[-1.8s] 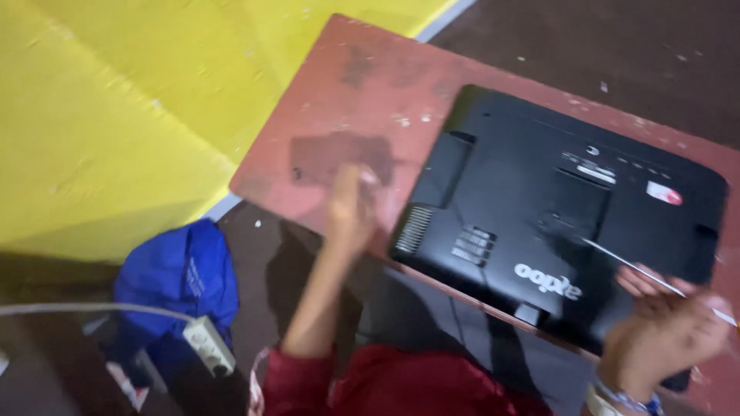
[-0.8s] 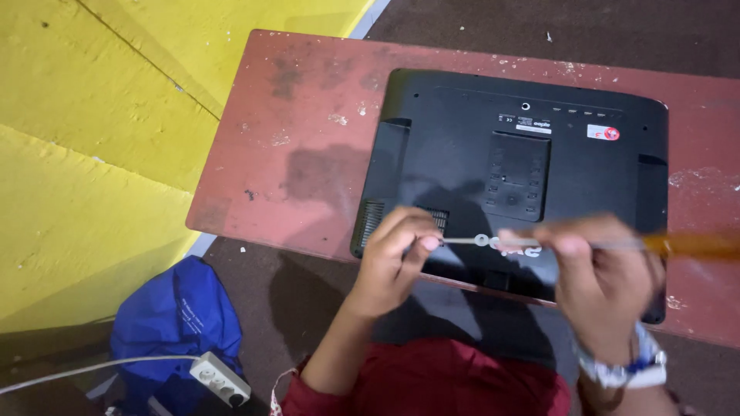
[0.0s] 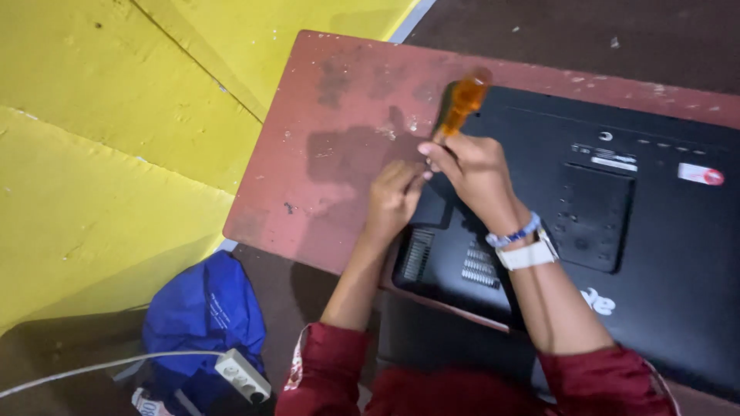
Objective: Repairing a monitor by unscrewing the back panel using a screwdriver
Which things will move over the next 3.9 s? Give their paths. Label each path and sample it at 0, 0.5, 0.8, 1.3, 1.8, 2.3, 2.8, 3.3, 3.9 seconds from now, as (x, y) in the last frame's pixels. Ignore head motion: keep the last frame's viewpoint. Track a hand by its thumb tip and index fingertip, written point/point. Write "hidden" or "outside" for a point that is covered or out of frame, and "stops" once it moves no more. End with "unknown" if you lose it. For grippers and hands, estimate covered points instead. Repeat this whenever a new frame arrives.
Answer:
long screwdriver with translucent orange handle: (451, 125) (432, 113) (436, 113) (438, 112) (437, 115) (433, 132) (425, 144) (440, 128) (504, 105)
left hand: (432, 174)/(431, 170) (428, 170)/(428, 170) (429, 171)/(429, 170) (427, 172)/(428, 171) (428, 174)/(429, 171) (430, 175)/(427, 173) (430, 173)/(429, 170) (327, 198)/(322, 185) (298, 206)/(296, 202)
right hand: (421, 146)/(435, 151) (429, 142)/(425, 140) (433, 142)/(428, 141) (426, 141)/(420, 131) (425, 141)/(422, 139) (416, 151)/(424, 150) (411, 158)/(418, 156) (419, 153)/(434, 155) (461, 112)/(472, 126)

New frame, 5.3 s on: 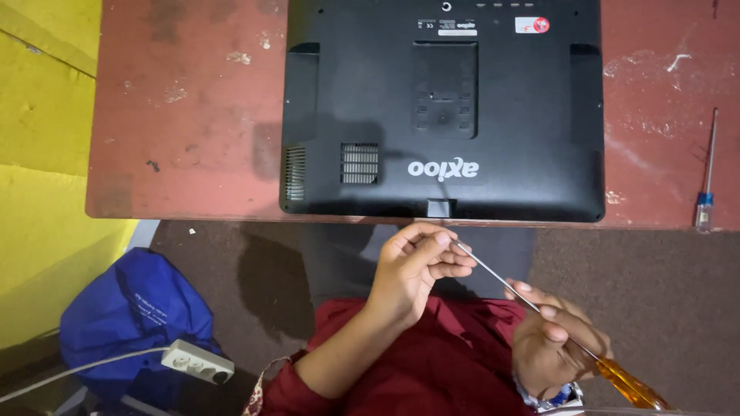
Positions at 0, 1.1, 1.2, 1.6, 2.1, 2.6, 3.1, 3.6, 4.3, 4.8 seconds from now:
long screwdriver with translucent orange handle: (569, 335) (400, 225) (383, 200) (303, 176) (298, 177) (295, 175) (271, 176) (266, 175) (331, 229) (347, 275)
tiny black screw: (453, 238) (294, 207) (269, 204) hidden hidden hidden hidden hidden hidden hidden
left hand: (446, 237)/(453, 240) (291, 214)/(311, 203) (265, 219)/(286, 209) (242, 209)/(247, 198) (267, 206)/(271, 197) (285, 205)/(284, 198) (279, 209)/(282, 200) (228, 206)/(224, 189) (138, 209)/(137, 200) (344, 268)/(326, 222)
right hand: (556, 326)/(550, 317) (354, 214)/(353, 216) (340, 200)/(334, 200) (273, 195)/(275, 198) (270, 199)/(274, 200) (268, 198)/(274, 200) (262, 201)/(260, 190) (248, 204)/(248, 190) (285, 195)/(266, 192) (291, 189)/(294, 135)

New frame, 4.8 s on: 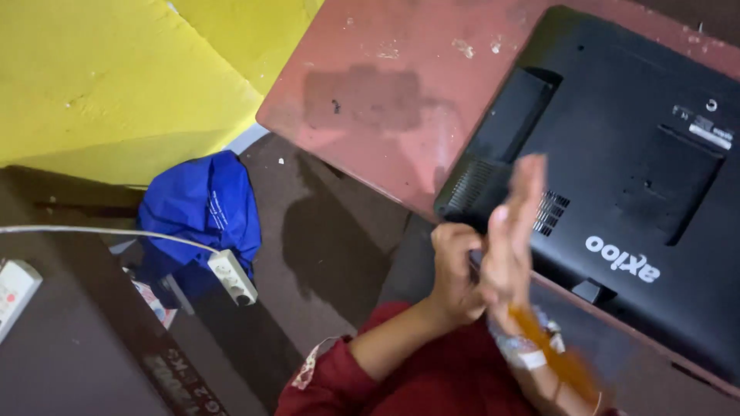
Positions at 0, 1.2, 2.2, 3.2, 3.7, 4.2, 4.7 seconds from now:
black Axioo monitor: (634, 183) (634, 183) (634, 183) (634, 183) (634, 183) (637, 134) (691, 131)
long screwdriver with translucent orange handle: (523, 318) (471, 177) (461, 185) (675, 246) outside (714, 257) (723, 289)
left hand: (492, 299)/(480, 243) (455, 208)/(454, 197) (442, 208)/(446, 204) (333, 119)/(321, 119) (352, 147)/(356, 156) (454, 95)/(454, 110) (558, 162)/(562, 162)
right hand: (510, 211)/(532, 161) (462, 191)/(469, 178) (446, 198)/(450, 195) (633, 230)/(619, 235) outside (711, 228)/(699, 239) (714, 256)/(705, 264)

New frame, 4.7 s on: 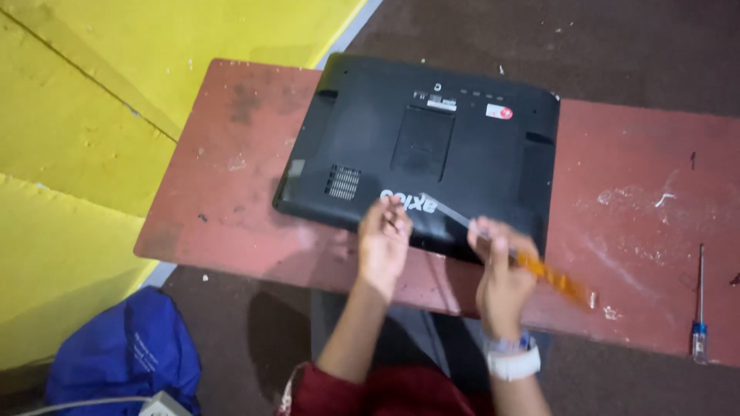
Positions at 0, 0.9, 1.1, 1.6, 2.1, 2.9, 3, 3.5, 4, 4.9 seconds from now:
long screwdriver with translucent orange handle: (517, 255) (498, 328) (485, 330) (480, 333) (476, 335) (487, 339) (487, 340) (527, 275) (464, 216) (463, 219)
tiny black screw: hidden (418, 217) (415, 216) (419, 223) (414, 224) (427, 231) (426, 229) hidden hidden hidden
left hand: (387, 199)/(389, 199) (412, 213)/(421, 220) (408, 214)/(419, 223) (412, 222)/(425, 224) (408, 224)/(422, 225) (424, 233)/(438, 237) (425, 233)/(442, 237) (414, 237)/(412, 215) (435, 240)/(431, 240) (436, 240)/(432, 237)
right hand: (500, 233)/(499, 241) (494, 326)/(488, 314) (482, 334)/(478, 321) (475, 345)/(475, 330) (474, 348)/(476, 332) (486, 360)/(489, 344) (488, 360)/(490, 343) (491, 273)/(483, 249) (433, 229)/(437, 226) (427, 228)/(437, 223)

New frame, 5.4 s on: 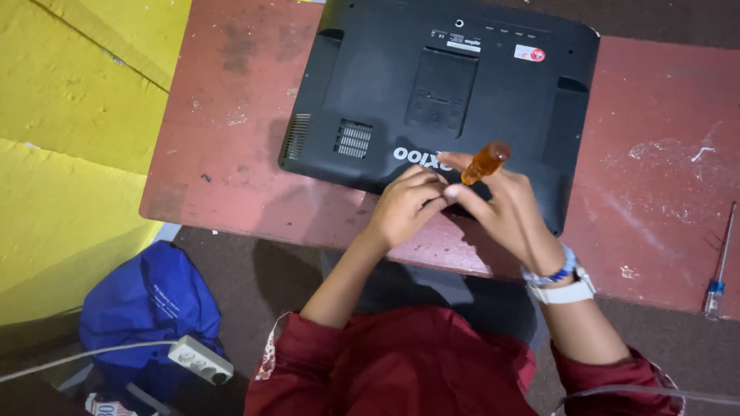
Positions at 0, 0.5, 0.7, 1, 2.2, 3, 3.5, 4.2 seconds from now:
long screwdriver with translucent orange handle: (473, 174) (483, 185) (487, 181) (498, 178) (561, 342) (555, 336) (550, 326) (698, 306)
tiny black screw: hidden hidden hidden hidden hidden (475, 207) (482, 207) (568, 231)
left hand: (453, 200)/(446, 199) (286, 172)/(288, 165) (202, 178)/(203, 166) (196, 185)/(205, 179) (463, 201)/(477, 203) (471, 210)/(486, 209) (476, 211)/(491, 209) (543, 236)/(550, 221)
right hand: (447, 187)/(450, 166) (457, 193)/(448, 185) (459, 190)/(469, 190) (464, 190)/(462, 190) (563, 357)/(550, 333) (548, 340)/(538, 313) (544, 323)/(533, 303) (660, 277)/(650, 279)

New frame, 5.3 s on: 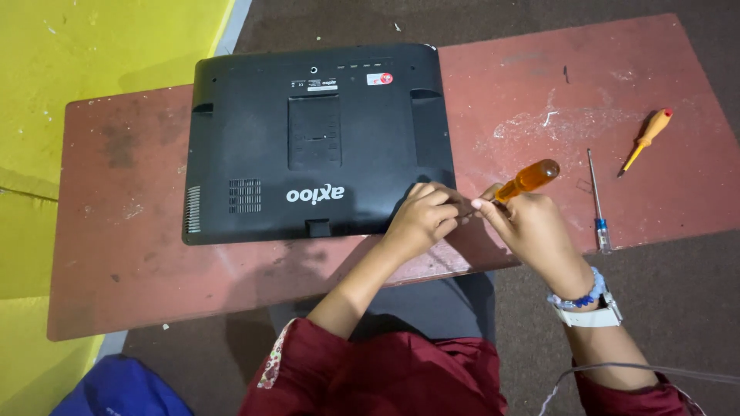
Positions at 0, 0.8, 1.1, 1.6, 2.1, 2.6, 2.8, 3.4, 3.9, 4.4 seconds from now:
black Axioo monitor: (318, 143) (318, 143) (318, 143) (318, 143) (318, 143) (318, 143) (318, 143) (318, 143) (313, 144) (317, 176)
long screwdriver with translucent orange handle: (506, 193) (503, 196) (499, 191) (492, 186) (497, 199) (491, 206) (482, 203) (490, 206) (540, 244) (626, 230)
left hand: (461, 218)/(459, 219) (462, 220)/(456, 221) (461, 220)/(459, 217) (462, 221)/(459, 214) (463, 223)/(460, 216) (463, 225)/(457, 219) (460, 224)/(455, 220) (458, 236)/(463, 211) (471, 226)/(456, 173) (455, 281)/(455, 260)
right hand: (475, 205)/(482, 205) (475, 209)/(476, 204) (460, 204)/(467, 195) (460, 204)/(467, 194) (466, 209)/(472, 199) (466, 213)/(475, 207) (461, 214)/(473, 209) (471, 208)/(485, 214) (511, 225)/(514, 238) (619, 206)/(587, 220)

